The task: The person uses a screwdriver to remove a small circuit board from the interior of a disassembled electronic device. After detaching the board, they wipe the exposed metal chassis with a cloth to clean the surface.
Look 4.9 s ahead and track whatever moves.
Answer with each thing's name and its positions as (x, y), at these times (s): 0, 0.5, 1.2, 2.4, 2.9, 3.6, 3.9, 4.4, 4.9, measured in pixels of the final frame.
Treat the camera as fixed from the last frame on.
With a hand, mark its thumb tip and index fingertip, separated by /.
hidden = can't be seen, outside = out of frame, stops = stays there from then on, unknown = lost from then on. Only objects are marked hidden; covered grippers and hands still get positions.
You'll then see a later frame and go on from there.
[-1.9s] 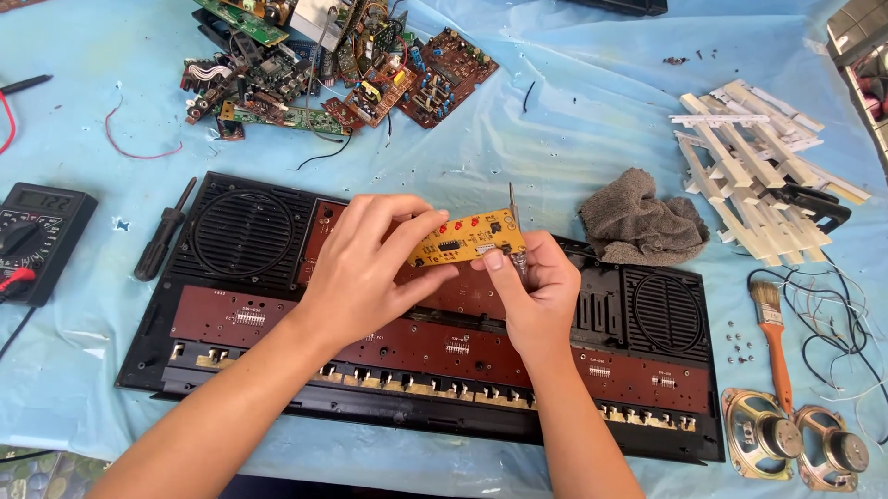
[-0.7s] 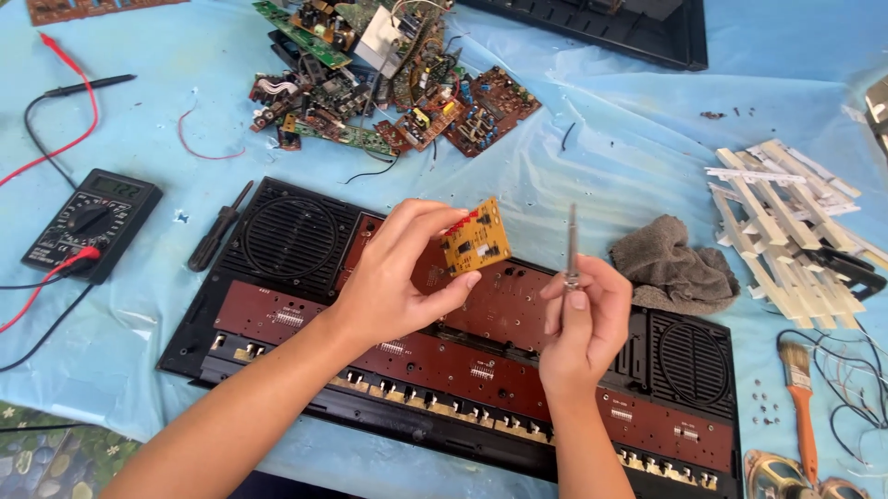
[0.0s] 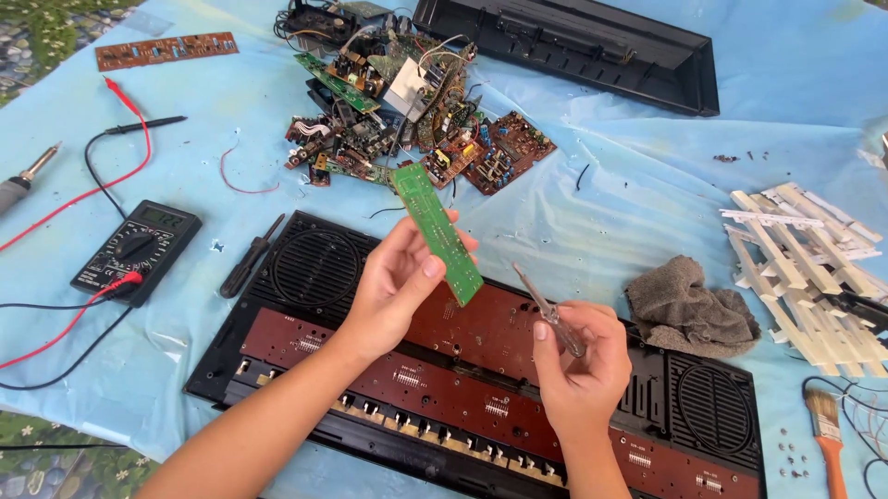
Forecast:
small yellow circuit board with red LEDs: (437, 233) (413, 217) (410, 227) (446, 249) (477, 246) (465, 258) (456, 256) (448, 250) (498, 277)
clear-handled tester screwdriver: (551, 313) (523, 324) (515, 333) (491, 349) (502, 342) (498, 330) (502, 330) (562, 296) (586, 319)
left hand: (441, 261)/(457, 220) (410, 225)/(410, 198) (403, 233)/(422, 183) (435, 253)/(463, 207) (472, 285)/(474, 216) (475, 278)/(463, 221) (469, 273)/(458, 221) (465, 264)/(435, 231) (454, 276)/(468, 267)
right hand: (543, 326)/(561, 318) (524, 338)/(533, 324) (515, 346)/(524, 333) (508, 358)/(501, 342) (510, 348)/(512, 333) (496, 338)/(496, 323) (499, 335)/(501, 326) (558, 315)/(542, 316) (562, 313)/(548, 324)

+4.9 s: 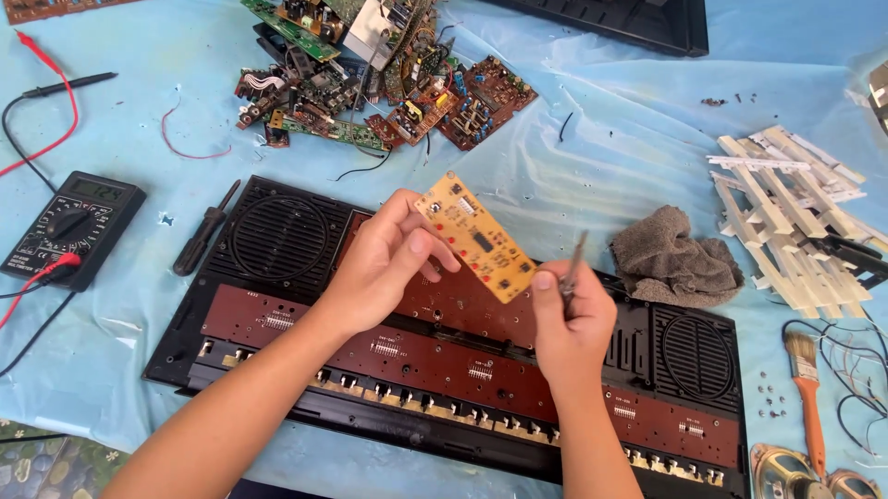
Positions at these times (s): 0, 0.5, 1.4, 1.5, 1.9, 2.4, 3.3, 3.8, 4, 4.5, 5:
small yellow circuit board with red LEDs: (475, 237) (481, 289) (447, 227) (448, 225) (436, 221) (439, 222) (442, 222) (446, 220) (439, 226) (428, 287) (465, 278)
clear-handled tester screwdriver: (570, 277) (570, 286) (523, 282) (526, 288) (513, 282) (520, 282) (506, 290) (507, 292) (504, 291) (507, 287) (550, 252)
left hand: (425, 239)/(442, 228) (474, 298)/(491, 262) (454, 250)/(406, 172) (449, 249)/(401, 172) (453, 250)/(392, 179) (455, 247)/(400, 179) (457, 248)/(401, 179) (466, 272)/(393, 175) (465, 288)/(392, 172) (426, 214)/(412, 235) (433, 293)/(441, 268)
right hand: (545, 273)/(530, 284) (545, 284)/(539, 304) (514, 291)/(526, 272) (515, 295)/(526, 273) (506, 290)/(514, 271) (507, 287)/(515, 267) (499, 298)/(504, 278) (497, 303)/(503, 283) (497, 297)/(504, 280) (497, 289)/(498, 269) (552, 269)/(554, 252)

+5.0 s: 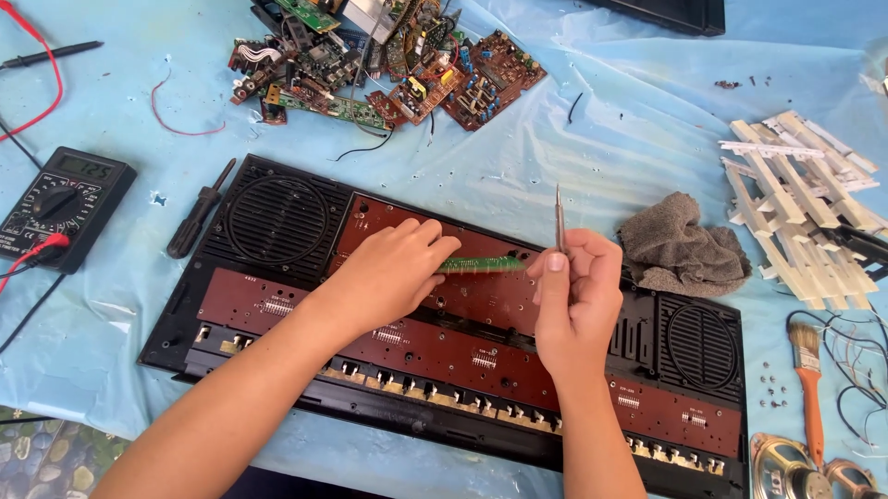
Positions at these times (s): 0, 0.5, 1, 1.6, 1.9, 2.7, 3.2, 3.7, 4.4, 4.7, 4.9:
small yellow circuit board with red LEDs: (469, 265) (484, 201) (495, 213) (495, 214) (494, 213) (493, 218) (491, 217) (484, 198) (489, 217) stops
clear-handled tester screwdriver: (561, 240) (527, 263) (507, 259) (520, 256) (539, 250) (540, 248) (552, 246) (513, 262) (513, 253) (516, 246) (542, 234)
left hand: (436, 279)/(445, 254) (462, 256)/(482, 222) (457, 256)/(487, 209) (452, 256)/(484, 211) (450, 255)/(485, 211) (449, 255)/(485, 211) (449, 253)/(484, 212) (450, 245)/(478, 202) (438, 254)/(474, 213) (439, 252)/(474, 207) (447, 255)/(478, 212)
right hand: (562, 257)/(564, 240) (515, 265)/(519, 245) (498, 269)/(500, 250) (511, 262)/(514, 243) (531, 257)/(535, 240) (534, 258)/(540, 241) (546, 252)/(553, 237) (505, 271)/(507, 252) (501, 256)/(510, 235) (503, 247)/(520, 225) (532, 242)/(549, 225)

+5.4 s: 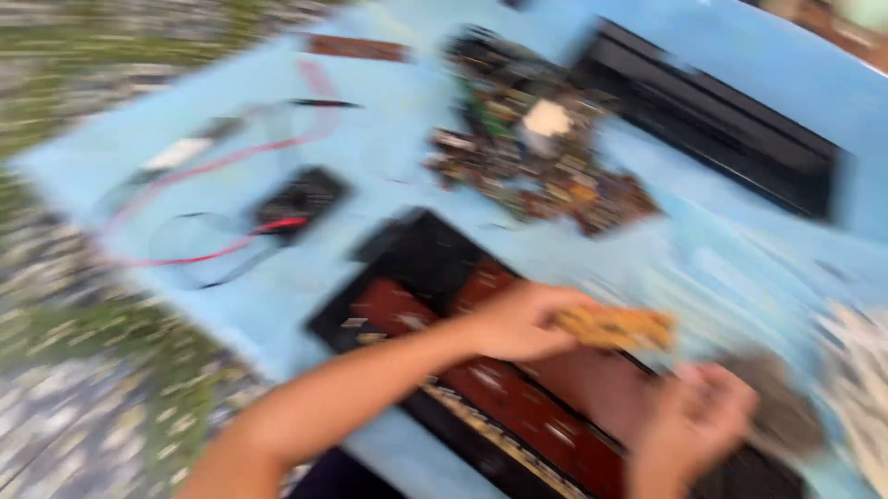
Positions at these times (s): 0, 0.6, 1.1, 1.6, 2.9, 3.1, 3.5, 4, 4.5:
small yellow circuit board with red LEDs: (615, 327) (567, 283) (570, 282) (574, 280) (622, 312) (621, 313) (620, 312) (616, 314) (621, 325)
clear-handled tester screwdriver: (698, 396) hidden hidden outside (688, 390) (686, 390) (693, 386) (683, 387) (700, 385)
left hand: (568, 336)/(601, 316) (533, 297)/(557, 268) unknown

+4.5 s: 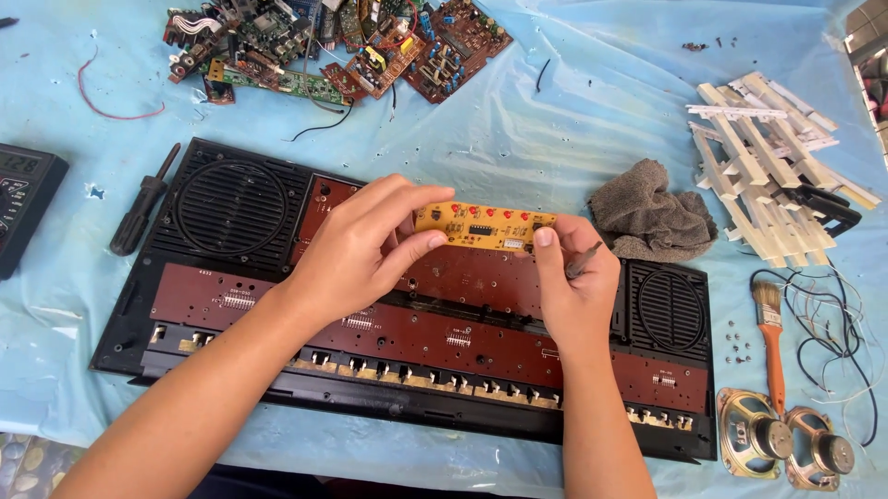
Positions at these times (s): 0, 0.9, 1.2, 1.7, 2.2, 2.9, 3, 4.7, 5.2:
small yellow circuit board with red LEDs: (484, 227) (481, 224) (480, 224) (483, 219) (470, 235) (461, 247) (471, 231) (475, 166) (475, 166)
clear-handled tester screwdriver: (581, 259) (572, 266) (566, 269) (568, 267) (553, 259) (508, 246) (518, 242) hidden hidden
left hand: (439, 231)/(450, 198) (434, 223)/(452, 188) (430, 221)/(449, 185) (439, 230)/(448, 187) (427, 254)/(435, 206) (430, 262)/(438, 214) (431, 251)/(441, 187) unknown
right hand: (548, 234)/(534, 227) (530, 234)/(525, 213) (520, 242)/(523, 213) (525, 240)/(530, 204) (525, 234)/(534, 204) (478, 281)/(490, 234) (489, 264)/(507, 224) unknown

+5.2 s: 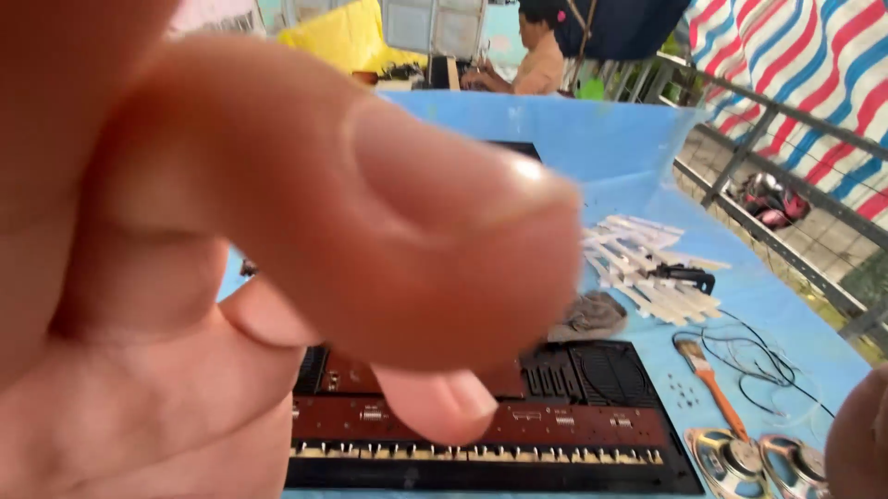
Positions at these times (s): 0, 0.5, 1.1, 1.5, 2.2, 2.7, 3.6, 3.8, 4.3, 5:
clear-handled tester screwdriver: hidden hidden (461, 299) (470, 300) (427, 341) (423, 345) (429, 347) (425, 349) (413, 357) (413, 354)

